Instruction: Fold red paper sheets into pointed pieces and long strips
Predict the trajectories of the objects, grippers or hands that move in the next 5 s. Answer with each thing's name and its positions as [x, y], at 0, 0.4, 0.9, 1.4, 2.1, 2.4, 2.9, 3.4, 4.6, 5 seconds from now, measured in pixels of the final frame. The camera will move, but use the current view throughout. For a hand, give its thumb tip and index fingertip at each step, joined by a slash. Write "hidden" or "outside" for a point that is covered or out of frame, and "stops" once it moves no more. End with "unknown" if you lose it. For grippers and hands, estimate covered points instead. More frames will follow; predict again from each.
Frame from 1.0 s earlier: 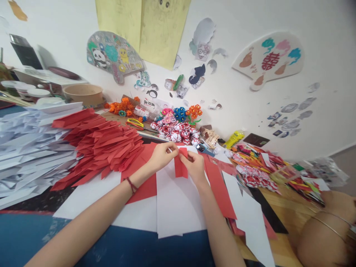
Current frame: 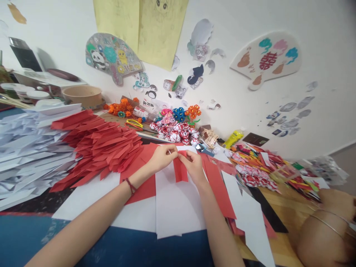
small folded red paper: [180, 168] [186, 163] [182, 164] [177, 161] [186, 145] [184, 142] [185, 144] [181, 144] [187, 143] [188, 146]
left hand: [175, 154]/[176, 157] [176, 151]/[177, 154] [179, 151]/[176, 155] [175, 149]/[175, 150] [178, 156]/[176, 155] [179, 154]/[178, 154] [173, 155]/[181, 152] [174, 154]/[175, 154] stops
right hand: [180, 154]/[182, 160] [189, 150]/[188, 153] [183, 152]/[185, 157] [176, 156]/[176, 156] [193, 148]/[193, 144] [180, 152]/[179, 153] [184, 152]/[184, 158] [180, 154]/[179, 157] stops

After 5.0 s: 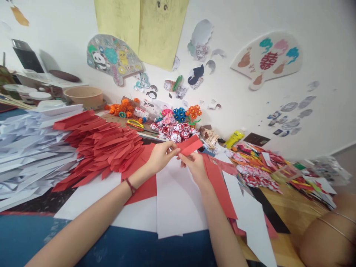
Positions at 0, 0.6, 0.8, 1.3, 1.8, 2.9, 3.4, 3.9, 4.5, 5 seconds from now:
small folded red paper: [189, 146] [190, 146] [190, 146] [190, 147] [192, 146] [191, 147] [192, 150] [190, 153] [177, 161] [178, 161]
left hand: [179, 150]/[177, 153] [178, 148]/[177, 151] [178, 149]/[177, 151] [179, 149]/[177, 151] [181, 150]/[179, 153] [180, 151]/[178, 153] [182, 155]/[179, 159] [181, 157]/[178, 159] [174, 149]/[174, 151] [179, 146]/[177, 150]
right hand: [180, 154]/[179, 155] [182, 154]/[180, 156] [181, 154]/[180, 156] [182, 153]/[180, 156] [184, 152]/[183, 155] [183, 154]/[183, 158] [185, 151]/[186, 155] [189, 149]/[189, 153] [177, 156]/[174, 157] [178, 155]/[176, 156]

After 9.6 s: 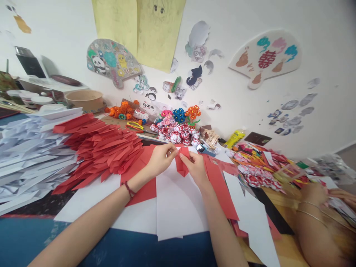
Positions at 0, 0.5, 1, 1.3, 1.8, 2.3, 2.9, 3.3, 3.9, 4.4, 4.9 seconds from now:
small folded red paper: [182, 162] [179, 164] [177, 166] [178, 163] [185, 153] [180, 146] [183, 146] stops
left hand: [178, 151]/[176, 155] [175, 152]/[174, 157] [173, 153]/[174, 155] [173, 150]/[174, 152] [174, 152]/[172, 154] [178, 158]/[179, 158] [178, 160]/[176, 160] [175, 157]/[181, 155] [175, 157]/[177, 157] [177, 154]/[178, 150] [176, 153]/[178, 148]
right hand: [181, 155]/[181, 159] [178, 156]/[179, 160] [175, 158]/[174, 163] [176, 157]/[174, 157] [196, 146]/[189, 145] [185, 151]/[182, 146] [182, 153]/[180, 157] [183, 152]/[183, 158] [183, 153]/[183, 158] [181, 153]/[182, 159] [181, 154]/[179, 156]

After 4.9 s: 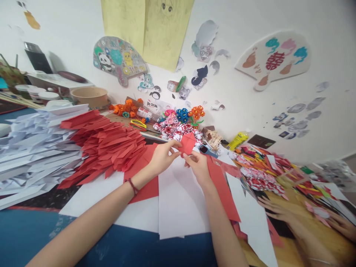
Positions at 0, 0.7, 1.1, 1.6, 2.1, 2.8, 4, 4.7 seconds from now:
left hand: [180, 153]/[182, 147] [178, 153]/[182, 147] [178, 154]/[181, 147] [179, 154]/[182, 147] [181, 151]/[180, 148] [181, 151]/[180, 153] [184, 154]/[181, 158] [184, 153]/[182, 156]

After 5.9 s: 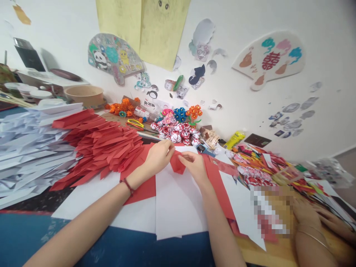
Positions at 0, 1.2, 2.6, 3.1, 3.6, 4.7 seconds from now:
small folded red paper: [177, 162] [179, 164] [178, 167] [179, 165] [173, 165] [178, 155]
left hand: [173, 149]/[172, 152] [180, 150]/[179, 154] [180, 150]/[178, 153] [180, 148]/[178, 153] [178, 150]/[175, 154] [178, 153]/[172, 155]
right hand: [179, 156]/[178, 155] [184, 153]/[183, 156] [180, 156]/[178, 157] [181, 155]/[180, 157] [182, 154]/[181, 159] [189, 151]/[188, 155]

